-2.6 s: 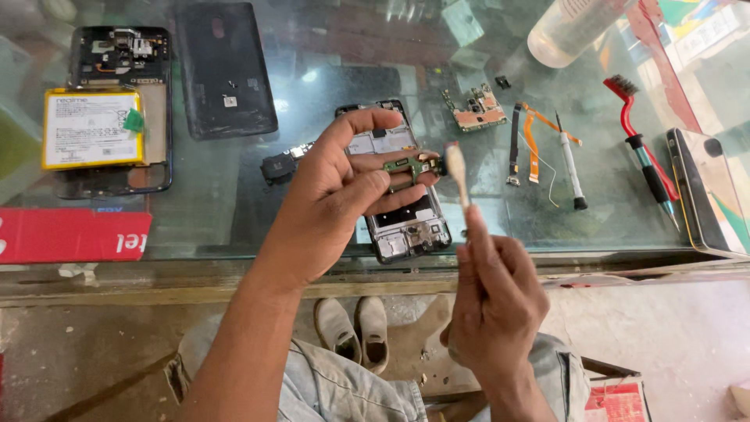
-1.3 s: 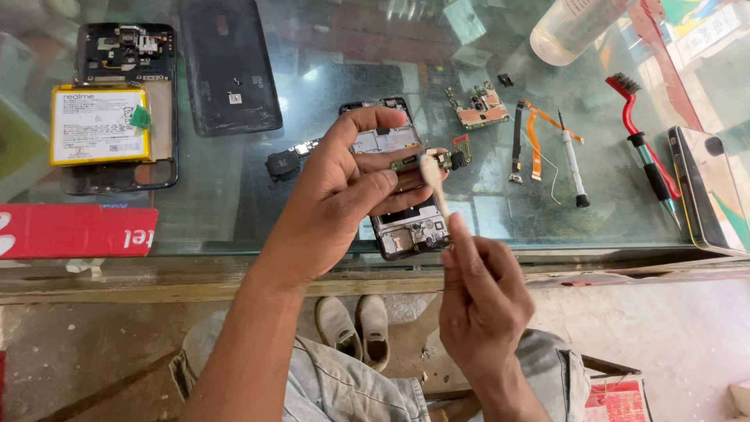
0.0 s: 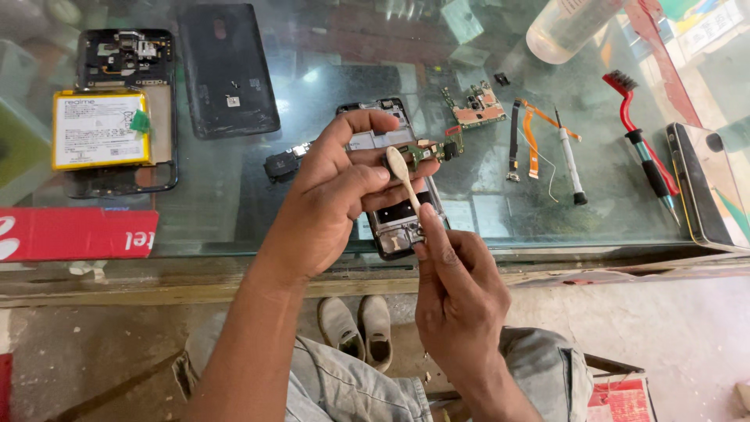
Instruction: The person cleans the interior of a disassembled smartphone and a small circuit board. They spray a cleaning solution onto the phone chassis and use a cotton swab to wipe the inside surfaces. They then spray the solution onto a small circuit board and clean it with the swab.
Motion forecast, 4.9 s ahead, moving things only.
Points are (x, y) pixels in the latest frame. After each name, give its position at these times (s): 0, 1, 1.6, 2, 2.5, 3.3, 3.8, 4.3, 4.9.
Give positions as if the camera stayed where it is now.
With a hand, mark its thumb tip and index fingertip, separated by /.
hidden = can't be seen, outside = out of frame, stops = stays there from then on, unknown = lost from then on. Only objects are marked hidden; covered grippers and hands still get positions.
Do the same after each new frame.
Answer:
small green circuit board: (422, 152) (431, 156) (422, 155) (437, 155) (411, 161) (422, 159) (416, 155) (424, 160) (423, 159)
cream toothbrush: (414, 198) (438, 198) (469, 189) (443, 199) (442, 201) (456, 195) (444, 201) (477, 196) (478, 201)
right hand: (427, 248)/(432, 210) (447, 236)/(456, 205) (467, 231)/(482, 201) (450, 244)/(458, 213) (450, 243)/(462, 216) (459, 237)/(471, 205) (454, 244)/(460, 212) (480, 234)/(492, 206) (481, 243)/(498, 215)

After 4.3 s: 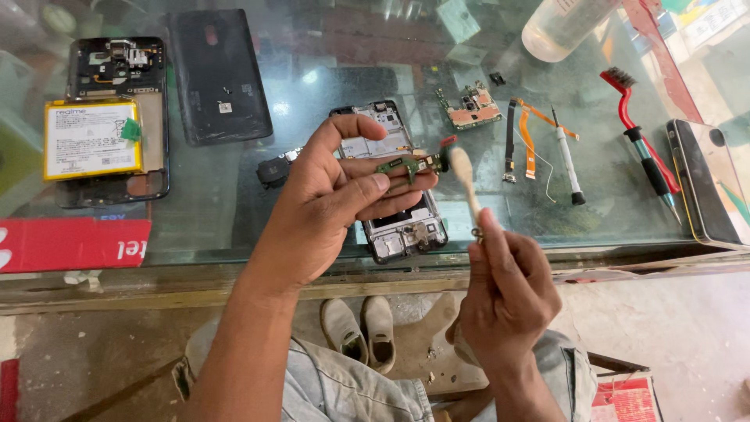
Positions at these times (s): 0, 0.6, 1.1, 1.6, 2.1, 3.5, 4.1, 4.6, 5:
small green circuit board: (417, 164) (416, 164) (423, 167) (425, 158) (419, 144) (425, 148) (423, 152) (418, 178) (418, 177)
cream toothbrush: (472, 199) (474, 204) (473, 210) (460, 217) (438, 197) (424, 224) (424, 221) (448, 196) (445, 193)
left hand: (380, 174)/(379, 132) (380, 173)/(382, 131) (397, 179)/(406, 160) (402, 185)/(398, 144) (395, 196)/(408, 129) (377, 174)/(403, 125) (380, 176)/(413, 134) (387, 183)/(422, 142) (386, 188)/(424, 148)
right hand: (476, 238)/(487, 210) (478, 247)/(493, 219) (473, 256)/(489, 224) (458, 261)/(475, 232) (446, 243)/(454, 213) (440, 262)/(445, 230) (442, 261)/(443, 227) (459, 236)/(469, 203) (457, 233)/(466, 202)

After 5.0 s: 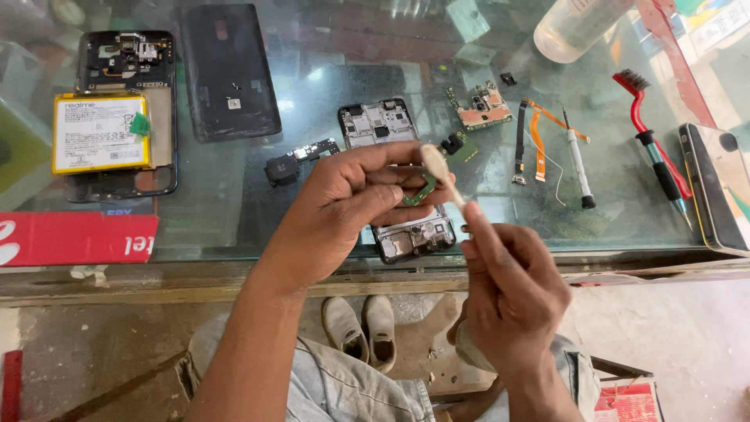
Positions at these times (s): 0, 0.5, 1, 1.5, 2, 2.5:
cream toothbrush: (457, 196) (486, 181) (459, 196) (504, 192) (505, 191) (457, 200)
right hand: (468, 237)/(479, 206) (491, 229)/(504, 194) (473, 242)/(481, 209) (506, 234)/(518, 202) (511, 241)/(523, 204) (468, 242)/(476, 210)

